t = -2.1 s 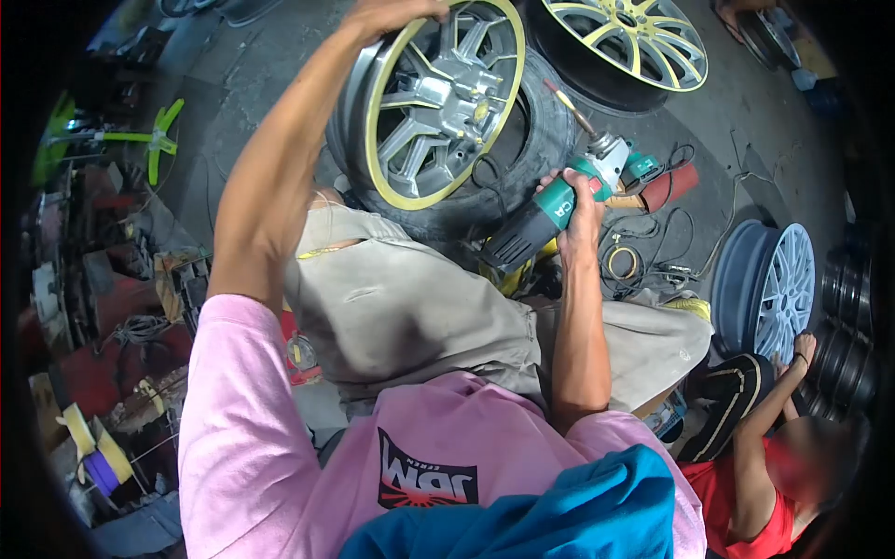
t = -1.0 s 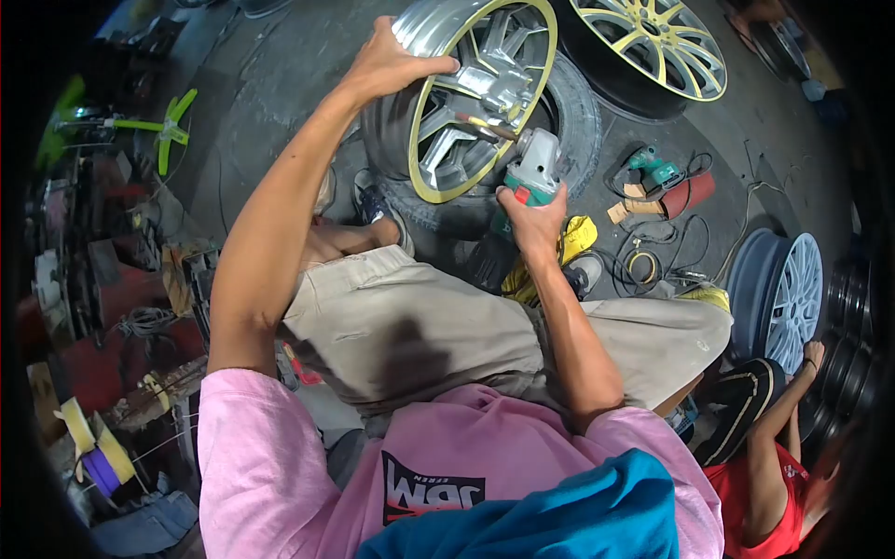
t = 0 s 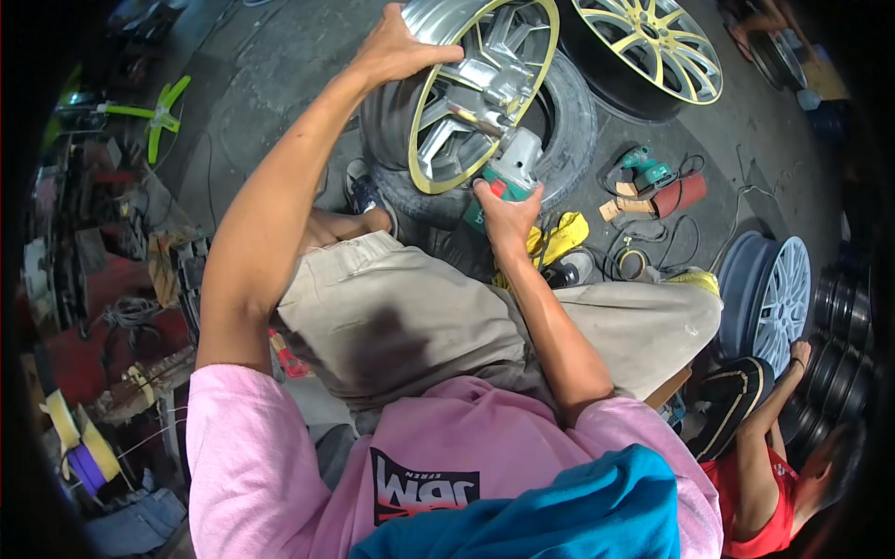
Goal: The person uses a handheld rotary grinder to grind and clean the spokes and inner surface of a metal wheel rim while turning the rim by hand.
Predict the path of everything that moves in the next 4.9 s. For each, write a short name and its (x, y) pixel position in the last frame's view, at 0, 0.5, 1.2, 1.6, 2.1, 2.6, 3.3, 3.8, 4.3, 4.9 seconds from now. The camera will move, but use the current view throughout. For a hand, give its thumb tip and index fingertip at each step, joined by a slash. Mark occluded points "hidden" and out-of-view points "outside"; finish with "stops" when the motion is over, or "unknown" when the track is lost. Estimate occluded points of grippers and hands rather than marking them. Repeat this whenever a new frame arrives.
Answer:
green and black rotary grinder: (499, 191) (503, 187) (494, 198) (502, 188) (495, 197) (502, 203) (519, 200) (512, 175) (511, 179) (497, 183)
left hand: (457, 55)/(446, 29) (458, 56)/(446, 24) (452, 56)/(445, 22) (449, 60)/(446, 26) (447, 59)/(451, 21) (452, 48)/(404, 9) (447, 54)/(446, 11) (449, 55)/(442, 16) (450, 56)/(442, 20) (451, 53)/(441, 13)
right hand: (480, 176)/(521, 170) (481, 171)/(523, 164) (473, 187)/(510, 173) (482, 174)/(516, 164) (473, 191)/(501, 173) (478, 198)/(501, 179) (505, 179)/(545, 170) (487, 165)/(535, 152) (488, 166)/(533, 156) (479, 164)/(513, 157)

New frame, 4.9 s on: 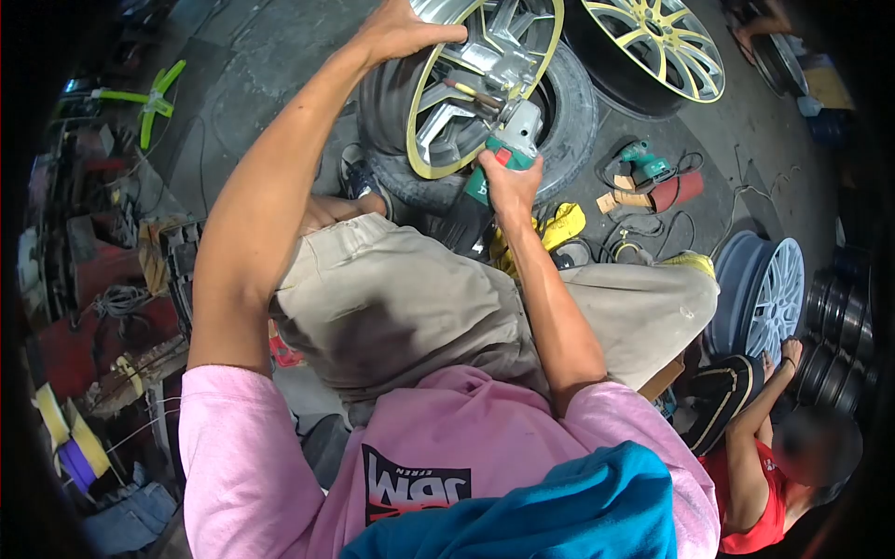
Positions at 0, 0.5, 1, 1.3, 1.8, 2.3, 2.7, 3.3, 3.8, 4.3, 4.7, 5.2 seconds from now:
green and black rotary grinder: (496, 170) (496, 168) (497, 173) (493, 172) (508, 155) (510, 148) (517, 153) (529, 177) (533, 172) (545, 169) (542, 174) (648, 202)
left hand: (456, 37)/outside (457, 38)/(457, 1) (456, 38)/outside (455, 39)/(454, 1) (461, 34)/outside (463, 31)/(447, 7) (461, 31)/outside (456, 34)/outside (457, 35)/outside (457, 38)/outside (471, 25)/outside outside
right hand: (479, 150)/(513, 145) (476, 152)/(507, 144) (477, 158)/(498, 148) (474, 161)/(505, 148) (487, 136)/(530, 129) (488, 134)/(533, 127) (491, 141)/(545, 126) (516, 152)/(539, 144) (513, 158)/(559, 149) (522, 153)/(571, 148) (523, 160)/(567, 153) (633, 185)/(671, 185)

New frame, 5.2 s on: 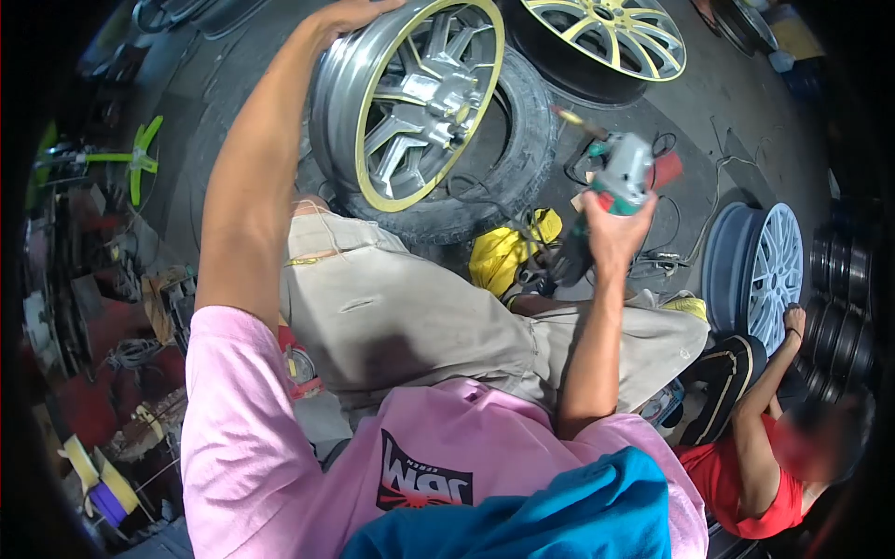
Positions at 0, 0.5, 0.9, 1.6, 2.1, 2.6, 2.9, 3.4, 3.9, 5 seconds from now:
green and black rotary grinder: (607, 201) (706, 237) (695, 216) (559, 160) (587, 190) (495, 214) (478, 196) (476, 206) (470, 204) (471, 222)
left hand: outside/(390, 24) outside/(396, 18) outside/(412, 13) outside/(396, 8) (346, 82)/(350, 94) (352, 43)/(358, 50) (354, 36)/(348, 53) (351, 35)/(351, 54) (350, 35)/(351, 52) (342, 36)/(341, 55)
right hand: (587, 188)/(630, 178) (699, 213)/(735, 217) (689, 195)/(716, 194) (585, 111)/(565, 102) (598, 154)/(588, 145) (473, 206)/(511, 189) (453, 195)/(499, 179) (451, 205)/(492, 187) (445, 200)/(489, 180) (450, 224)/(479, 199)

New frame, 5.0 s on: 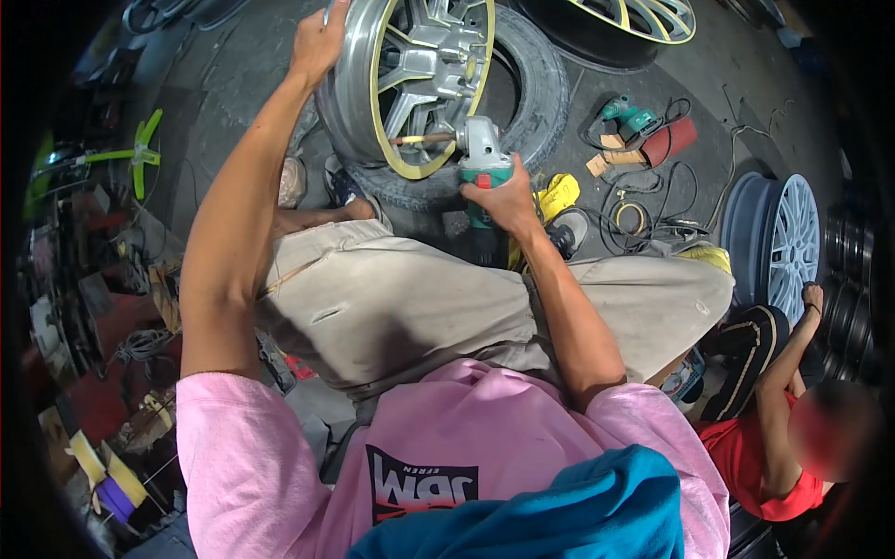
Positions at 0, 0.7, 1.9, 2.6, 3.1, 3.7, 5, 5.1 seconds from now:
green and black rotary grinder: (484, 182) (481, 180) (492, 166) (487, 168) (480, 157) (481, 151) (480, 164) (481, 166)
left hand: (340, 1)/(340, 21) outside/(337, 21) outside/(346, 14) outside/(350, 14) outside/(346, 16) outside/(348, 12) outside/(328, 1) outside
right hand: (462, 184)/(491, 158) (459, 181)/(490, 156) (469, 157)/(518, 145) (466, 159)/(507, 147) (452, 158)/(494, 137) (456, 155)/(496, 133) (458, 156)/(497, 139) (458, 161)/(499, 142)

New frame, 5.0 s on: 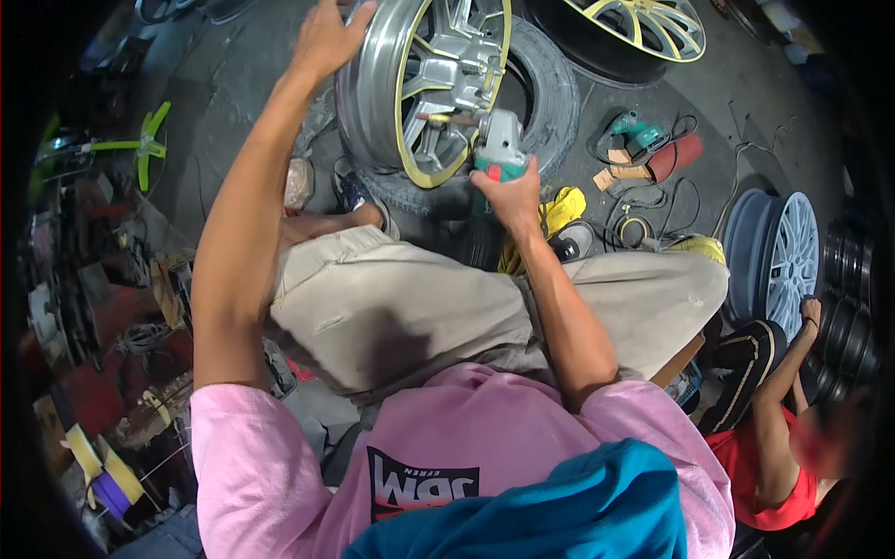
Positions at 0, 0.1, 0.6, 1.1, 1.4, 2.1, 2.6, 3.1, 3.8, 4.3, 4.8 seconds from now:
green and black rotary grinder: (494, 175) (495, 177) (518, 184) (512, 174) (536, 175) (526, 171) (536, 178) (537, 149) (522, 151) (513, 151) (496, 152)
left hand: (362, 3)/(352, 3) outside (567, 537)/(553, 495) (540, 557)/(549, 537) (459, 383)/(483, 352) (477, 549)/(501, 558) (528, 557)/(553, 533) (534, 298)/(522, 273) (545, 158)/(493, 130) (546, 159)/(483, 128) (525, 162)/(465, 142)
right hand: (473, 166)/(511, 151) (473, 172)/(512, 154) (498, 171)/(543, 159) (490, 169)/(540, 152) (514, 165)/(554, 156) (513, 152)/(545, 147) (521, 158)/(545, 153) (515, 141)/(556, 137) (505, 140)/(526, 128) (489, 142)/(540, 134) (471, 147)/(501, 133)

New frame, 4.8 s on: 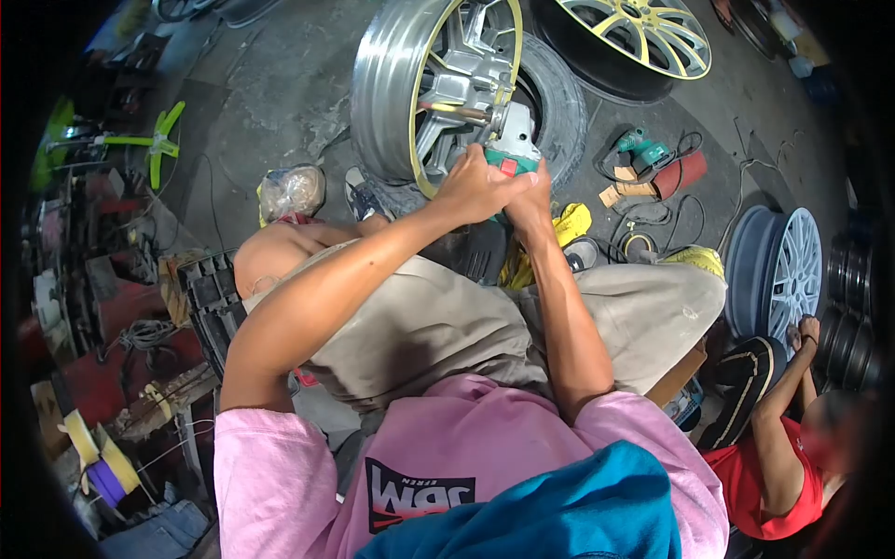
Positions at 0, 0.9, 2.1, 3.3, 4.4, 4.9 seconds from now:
green and black rotary grinder: (505, 168) (506, 137) (516, 152) (513, 154) (507, 169) (509, 166)
left hand: (532, 178)/(475, 157) (531, 153)/(498, 124) (532, 170)/(509, 136) (534, 168)/(515, 136) (529, 185)/(474, 159) (528, 180)/(478, 158)
right hand: (481, 163)/(509, 149) (477, 133)/(528, 122) (488, 149)/(536, 134) (495, 150)/(538, 135) (480, 167)/(496, 154) (482, 161)/(513, 151)

